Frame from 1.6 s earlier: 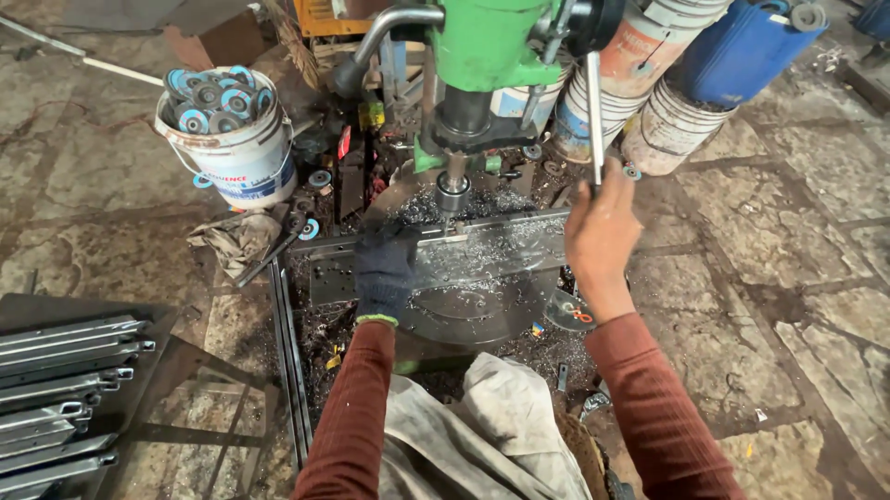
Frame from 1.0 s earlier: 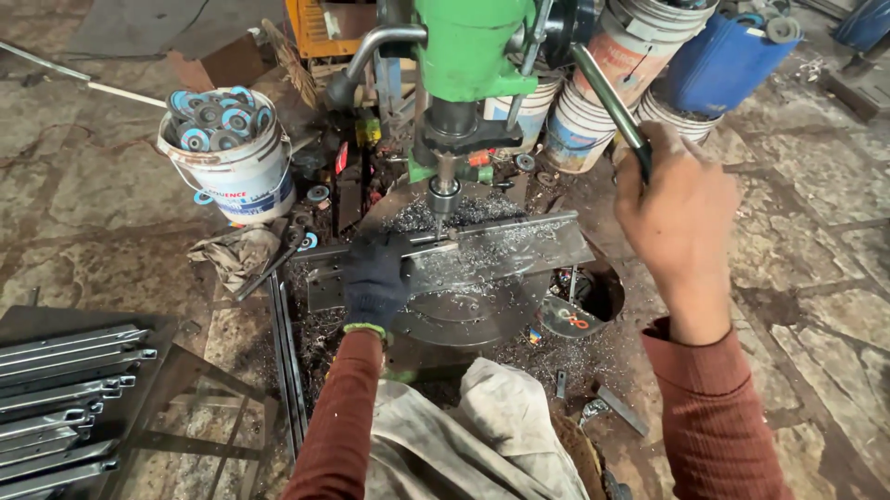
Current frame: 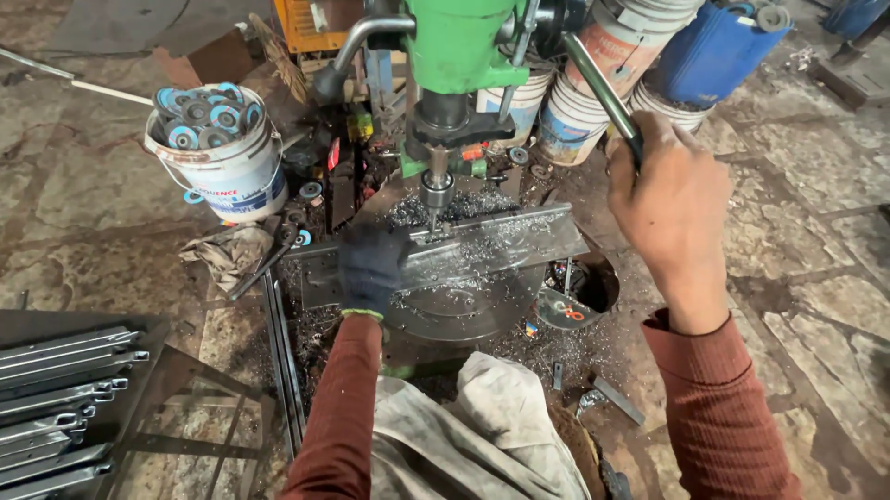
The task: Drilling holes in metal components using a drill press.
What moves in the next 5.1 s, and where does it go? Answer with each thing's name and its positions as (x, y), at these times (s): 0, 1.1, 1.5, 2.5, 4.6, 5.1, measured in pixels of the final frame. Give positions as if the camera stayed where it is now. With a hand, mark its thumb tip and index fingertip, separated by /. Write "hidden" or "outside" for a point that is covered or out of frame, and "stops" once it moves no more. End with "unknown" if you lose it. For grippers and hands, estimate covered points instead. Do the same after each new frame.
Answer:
drill press feed lever: (604, 93) (589, 106) (575, 129) (573, 125) hidden hidden
square metal tube: (406, 240) (372, 251) (372, 251) (374, 249) outside hidden
square metal tube: hidden hidden hidden hidden (48, 414) (66, 412)
left hand: (407, 245)/(399, 239) (403, 253)/(402, 249) (404, 254)/(402, 253) (400, 256)/(399, 253) outside (135, 425)/(120, 421)
right hand: (622, 145)/(632, 125) (606, 171)/(620, 142) (576, 190)/(595, 163) (578, 190)/(597, 161) unknown

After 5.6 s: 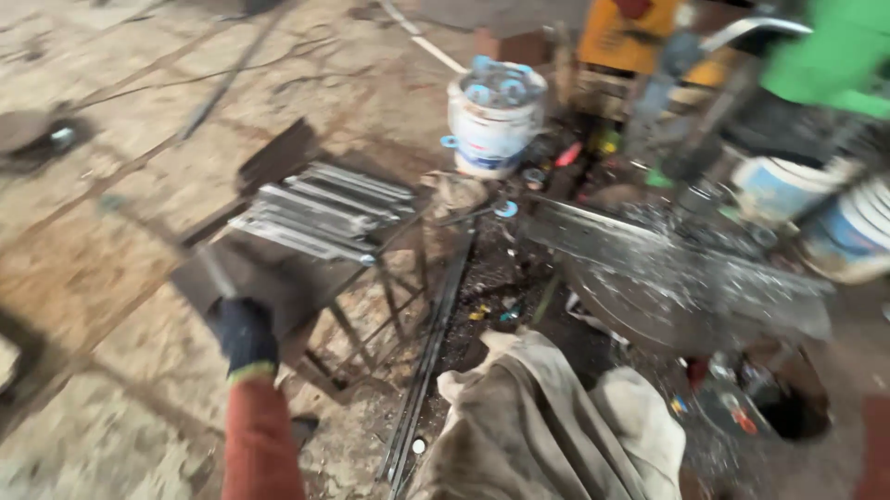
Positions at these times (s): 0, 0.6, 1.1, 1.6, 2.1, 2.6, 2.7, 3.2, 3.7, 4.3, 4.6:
drill press feed lever: hidden outside outside outside (882, 195) (856, 198) (867, 204) outside outside outside outside
square metal tube: (227, 289) (533, 253) (554, 246) (556, 250) (557, 250) (558, 251) (557, 251) (569, 262) (580, 268) (587, 262) (583, 270)
left hand: (233, 296)/(235, 296) (544, 249)/(553, 239) (572, 245)/(576, 230) (566, 248)/(572, 235) (570, 240)/(573, 237) (568, 242)/(569, 242) (568, 244)/(574, 238) (575, 254)/(582, 241) (590, 261)/(588, 259) stops
right hand: (843, 166)/(861, 154) outside outside outside (843, 260)/(885, 244) (811, 260)/(855, 245) (825, 260)/(872, 242) outside outside outside outside

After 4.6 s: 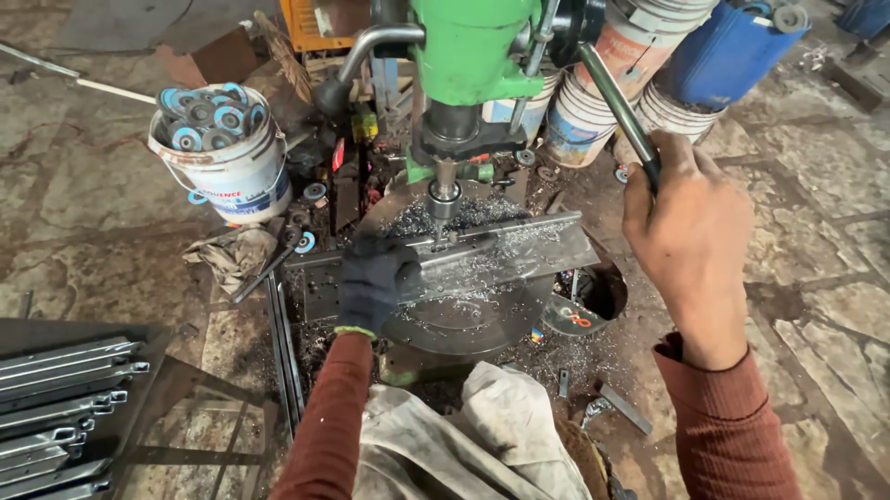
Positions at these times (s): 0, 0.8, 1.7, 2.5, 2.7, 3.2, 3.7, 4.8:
drill press feed lever: (619, 108) (613, 107) (610, 111) (588, 129) (582, 122) (620, 96) (618, 97) (597, 121)
left hand: (415, 270)/(412, 266) (405, 253)/(403, 238) (404, 259)/(405, 257) (407, 250)/(408, 255) (415, 251)/(411, 251) (415, 270)/(411, 255) (415, 261)/(402, 248) (419, 251)/(409, 243)
right hand: (637, 172)/(652, 143) (632, 169)/(646, 139) (630, 175)/(643, 144) (586, 190)/(608, 165) (574, 187)/(599, 162) (643, 155)/(653, 128) (633, 159)/(651, 130) (595, 192)/(616, 164)

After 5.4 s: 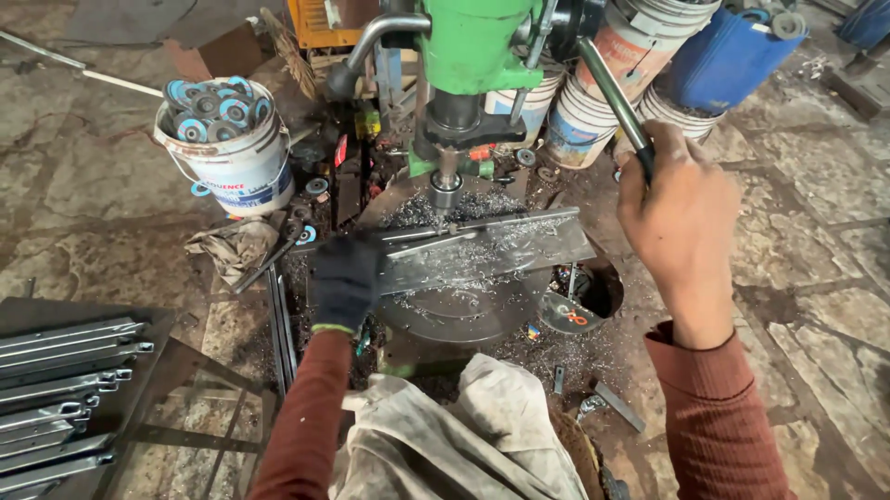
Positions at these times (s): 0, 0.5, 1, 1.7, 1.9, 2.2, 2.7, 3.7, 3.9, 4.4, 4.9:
drill press feed lever: (615, 100) (608, 101) (589, 123) (618, 102) (623, 101) (623, 104) (621, 103) (613, 110) (612, 109) (603, 116) (590, 130)
square metal tube: (394, 254) (386, 243) (391, 246) (378, 259) (349, 281) (350, 267) (326, 251) (365, 265) (381, 257) (385, 251) (390, 252)
left hand: (381, 261)/(374, 243) (403, 249)/(404, 245) (406, 255)/(405, 257) (397, 259)/(391, 244) (359, 267)/(356, 258) (349, 262)/(351, 246) (316, 247)/(266, 219) (378, 265)/(374, 258) (398, 260)/(399, 245) (400, 257)/(407, 245) (402, 254)/(408, 248)
right hand: (635, 159)/(647, 132) (624, 163)/(636, 138) (585, 189)/(605, 162) (635, 163)/(646, 132) (636, 163)/(651, 133) (634, 164)/(651, 137) (634, 167)/(649, 137) (625, 173)/(638, 144) (625, 174)/(640, 145) (615, 185)/(633, 152) (586, 193)/(609, 166)

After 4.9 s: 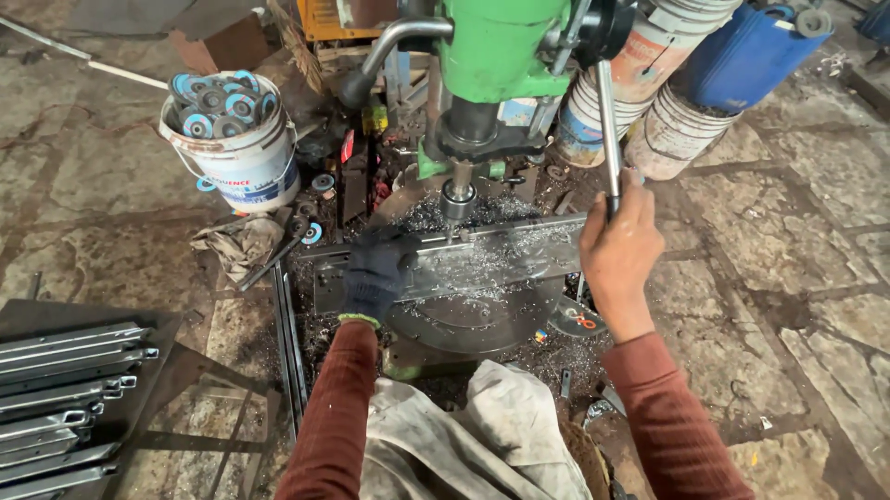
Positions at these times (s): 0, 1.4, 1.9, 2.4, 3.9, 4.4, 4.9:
drill press feed lever: (609, 132) (641, 111) (635, 118) (612, 129) hidden hidden (632, 78)
square metal tube: (396, 251) (390, 258) (389, 251) (389, 249) outside hidden hidden
square metal tube: (53, 482) (53, 482) (53, 482) (53, 482) (53, 482) (53, 482) (15, 455)
left hand: (409, 253)/(415, 247) (411, 263)/(413, 253) (415, 255)/(412, 250) (418, 251)/(407, 245) outside outside (77, 443)/(75, 448)
right hand: (602, 197)/(627, 170) (655, 177)/(668, 150) (644, 188)/(666, 158) (607, 200)/(633, 182) unknown

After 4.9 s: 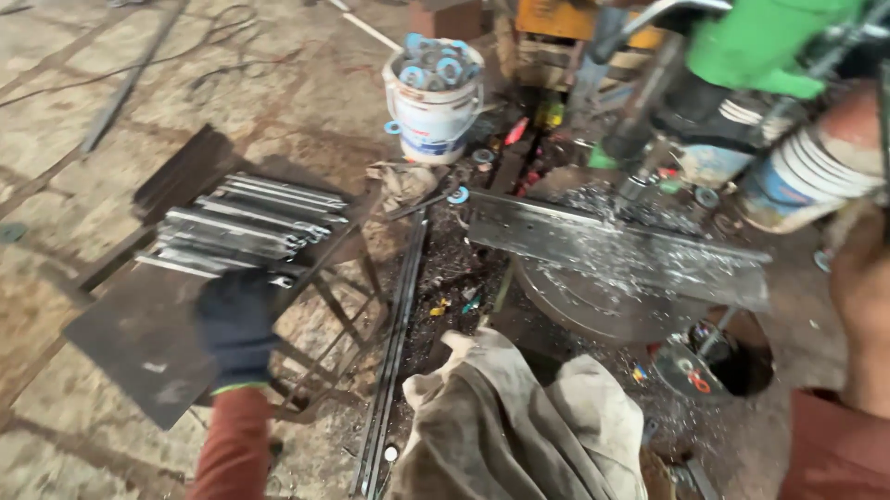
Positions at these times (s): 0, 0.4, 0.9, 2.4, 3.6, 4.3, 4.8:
drill press feed lever: (883, 132) (873, 169) (885, 165) outside (816, 185) outside (887, 166)
square metal tube: (222, 267) (343, 249) (485, 228) (531, 233) (535, 236) (538, 239) (567, 243)
left hand: (259, 276)/(255, 280) (240, 233)/(241, 225) (416, 216)/(419, 212) (543, 243)/(543, 235) (540, 247)/(542, 239) (522, 240)/(528, 218) (562, 249)/(569, 241)
right hand: (858, 225)/(862, 223) (856, 239)/outside (862, 239)/outside outside (780, 243)/(795, 251) outside (870, 234)/outside

